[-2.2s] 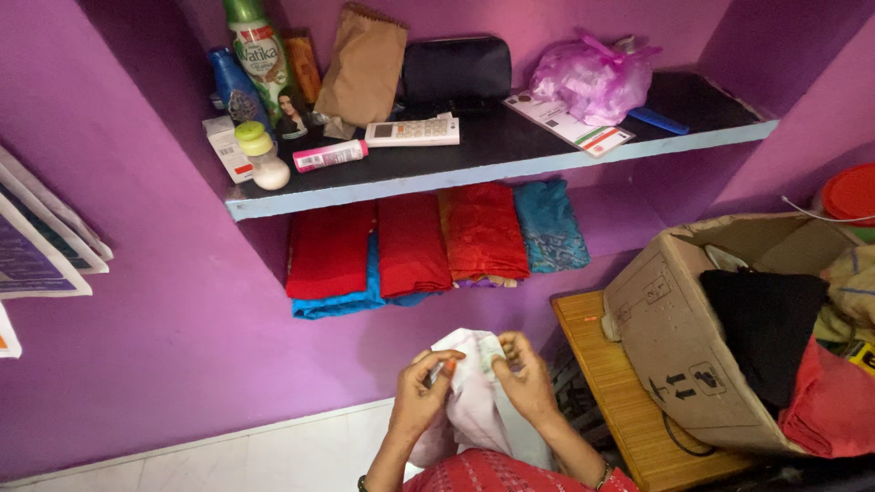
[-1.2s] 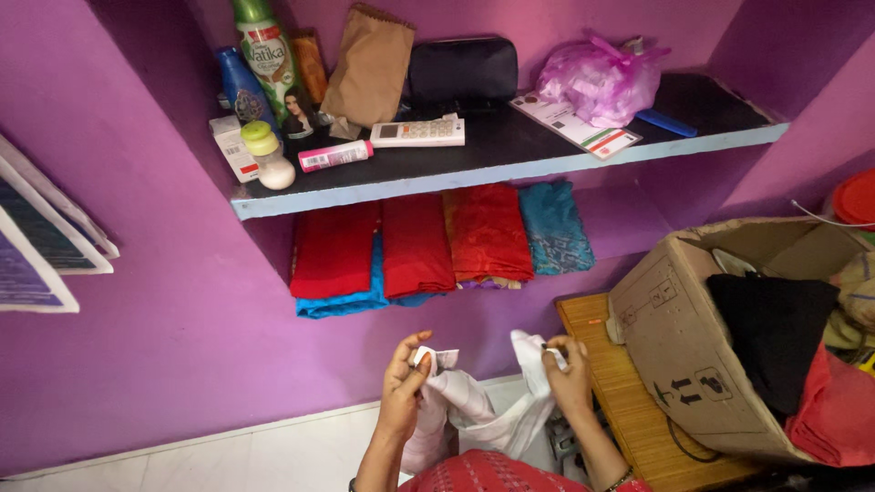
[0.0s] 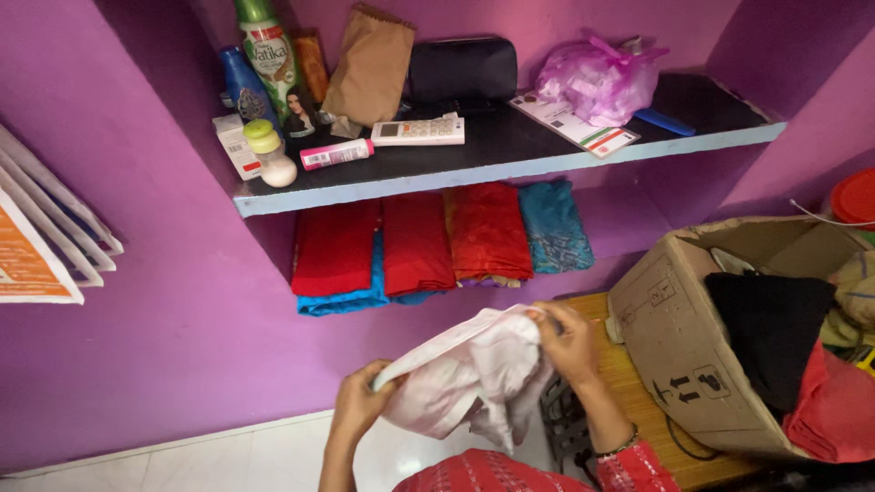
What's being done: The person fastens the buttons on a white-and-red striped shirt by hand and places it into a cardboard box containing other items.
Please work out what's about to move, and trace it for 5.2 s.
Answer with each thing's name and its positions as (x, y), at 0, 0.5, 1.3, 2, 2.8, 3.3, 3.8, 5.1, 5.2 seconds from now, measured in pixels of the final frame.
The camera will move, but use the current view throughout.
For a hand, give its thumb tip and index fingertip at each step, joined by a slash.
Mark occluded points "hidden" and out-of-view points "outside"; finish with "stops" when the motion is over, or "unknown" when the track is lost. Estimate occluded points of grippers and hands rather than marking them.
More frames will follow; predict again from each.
white-and-red striped shirt: (472, 372) (457, 370) (504, 403) (461, 401) (497, 394) (489, 398) (481, 407) (476, 422) (484, 433)
left hand: (398, 381)/(398, 367) (331, 375)/(319, 366) (462, 387)/(447, 343) (446, 355)/(454, 341) (498, 468)/(511, 457) (473, 412)/(478, 401) (468, 391)/(467, 383) (463, 410)/(476, 396) (459, 412)/(480, 403)
right hand: (535, 314)/(535, 305) (572, 309)/(576, 305) (500, 355)/(497, 349) (489, 401)/(495, 395) (506, 338)/(488, 331) (496, 350)/(460, 337) (474, 347)/(466, 330) (502, 398)/(497, 386) (518, 399)/(514, 390)

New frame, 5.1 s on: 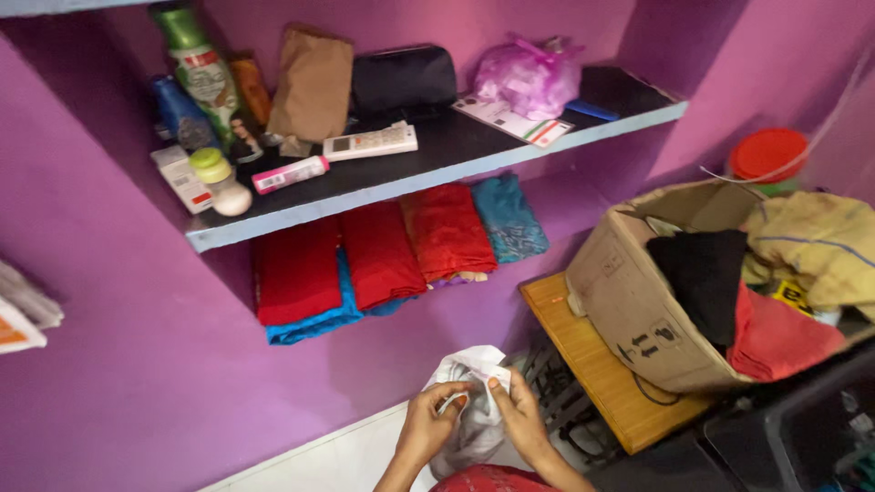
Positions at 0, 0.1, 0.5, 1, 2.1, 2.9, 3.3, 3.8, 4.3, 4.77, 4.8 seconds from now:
white-and-red striped shirt: (473, 410) (483, 418) (540, 402) (775, 308) (727, 316) (738, 305) (738, 302) (740, 307) stops
left hand: (460, 400)/(470, 384) (456, 403)/(474, 390) (442, 367)/(462, 351) (617, 232)/(635, 184) (754, 278)/(750, 256) (788, 259)/(777, 251) (764, 261)/(755, 259) (759, 256)/(748, 260) (761, 262)/(753, 259) (766, 269)/(766, 259) (765, 269)/(765, 260)
right hand: (493, 381)/(486, 372) (508, 379)/(502, 372) (653, 358)/(649, 346) outside (754, 286)/(758, 283) (784, 280)/(778, 272) (762, 279)/(774, 267) (760, 273)/(766, 258) (765, 272)/(763, 263) stops

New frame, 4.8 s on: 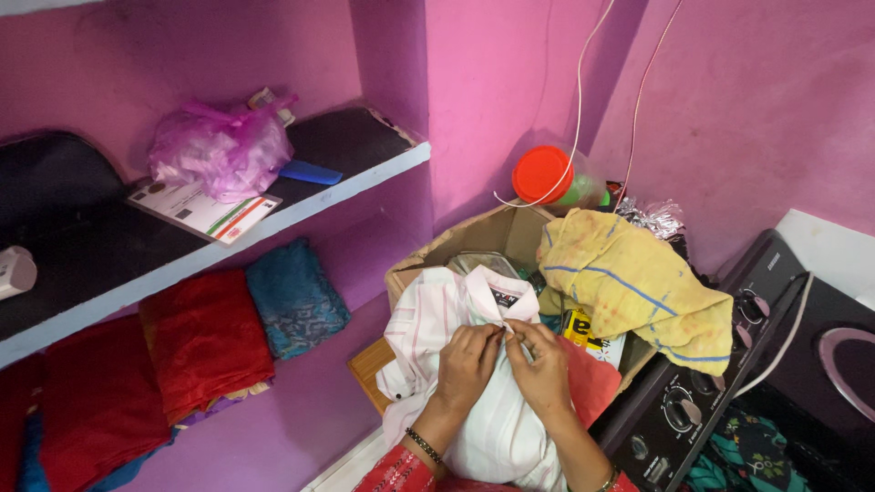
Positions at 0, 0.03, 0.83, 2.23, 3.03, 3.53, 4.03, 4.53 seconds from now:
left hand: (498, 339)/(495, 330) (497, 339)/(494, 330) (490, 335)/(489, 331) (482, 336)/(461, 341) (490, 340)/(468, 330) (488, 339)/(467, 337) (487, 336)/(474, 335) (476, 329)/(472, 319)
right hand: (511, 336)/(510, 322) (511, 337)/(509, 323) (499, 333)/(497, 324) (494, 333)/(501, 323) (497, 331)/(494, 323) (496, 329)/(494, 325) (497, 324)/(496, 323) (514, 331)/(510, 323)

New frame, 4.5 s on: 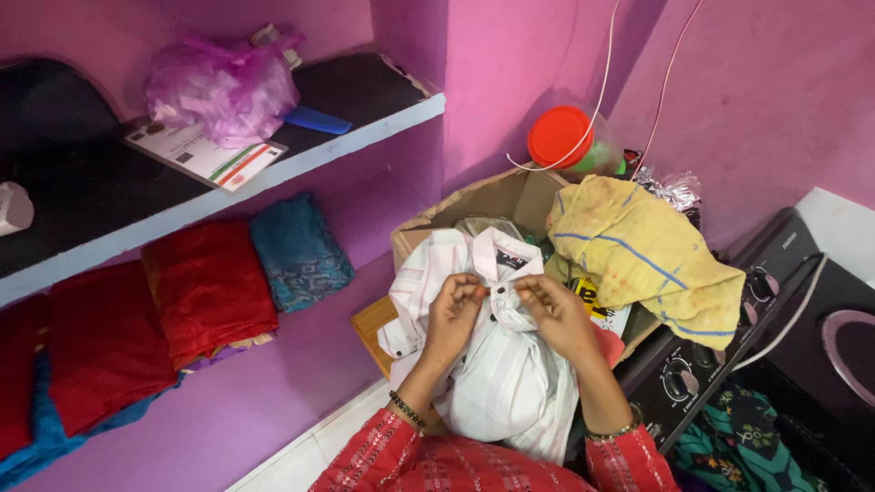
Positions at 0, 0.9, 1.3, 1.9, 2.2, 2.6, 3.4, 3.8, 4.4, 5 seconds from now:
left hand: (485, 293)/(480, 282) (510, 256)/(505, 266) (499, 285)/(504, 275) (501, 300)/(497, 288) (496, 305)/(497, 297) (499, 306)/(503, 303) (497, 304)/(502, 298) (502, 305)/(496, 295) (499, 298)/(483, 296) (494, 297)/(474, 298)
right hand: (522, 296)/(519, 288) (527, 331)/(535, 315) (508, 310)/(527, 283) (522, 304)/(526, 291) (519, 306)/(524, 296) (516, 305)/(517, 297) (517, 309)/(512, 300) (510, 310)/(509, 303) (505, 313)/(508, 303) (500, 315)/(506, 306)

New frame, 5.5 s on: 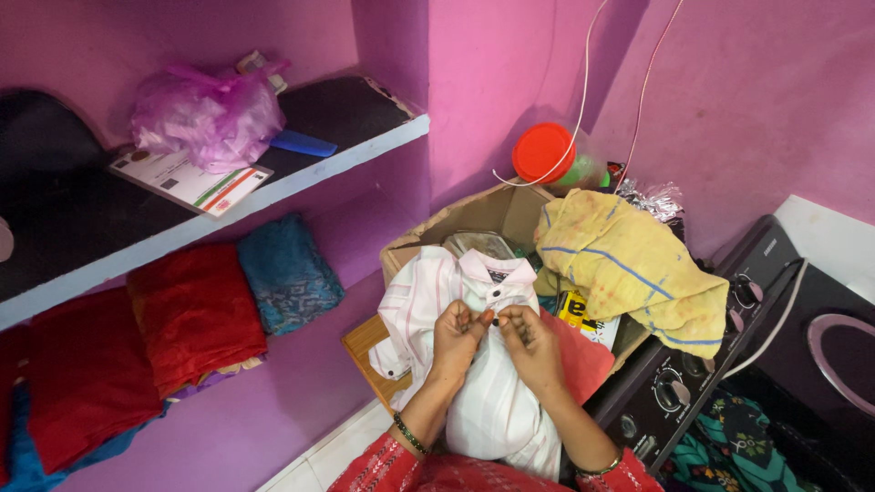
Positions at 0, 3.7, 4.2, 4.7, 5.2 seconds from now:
white-and-red striped shirt: (481, 364) (467, 353) stops
right hand: (501, 322)/(500, 317) (520, 394)/(536, 361) (554, 364)/(545, 354) (510, 377)/(507, 356) (528, 344)/(531, 336)

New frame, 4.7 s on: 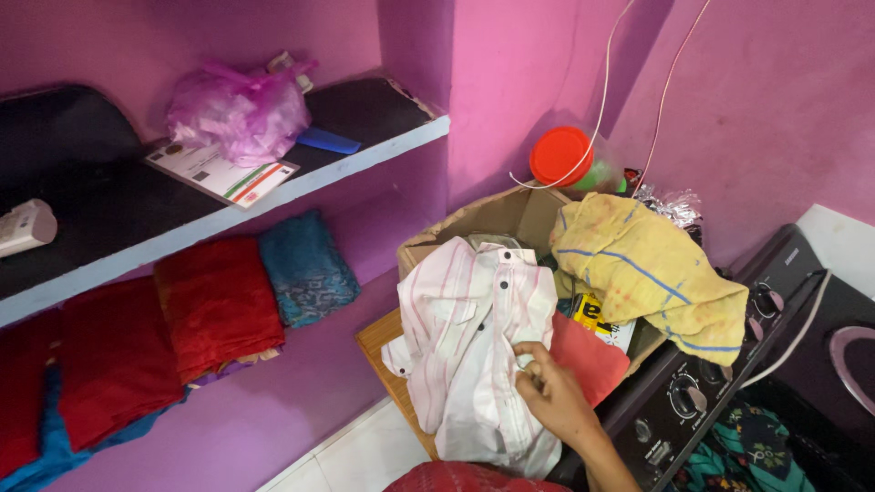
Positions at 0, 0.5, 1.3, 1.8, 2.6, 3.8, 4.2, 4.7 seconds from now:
white-and-red striped shirt: (479, 353) (478, 349) (477, 349) (477, 350) (472, 347) (465, 335) (469, 339) (473, 333)
right hand: (519, 376)/(517, 356) (538, 345)/(541, 337) (546, 321)/(548, 311) (514, 345)/(512, 325) (506, 349)/(506, 338) (541, 350)/(550, 320) (531, 348)/(538, 340) (543, 310)/(548, 283)

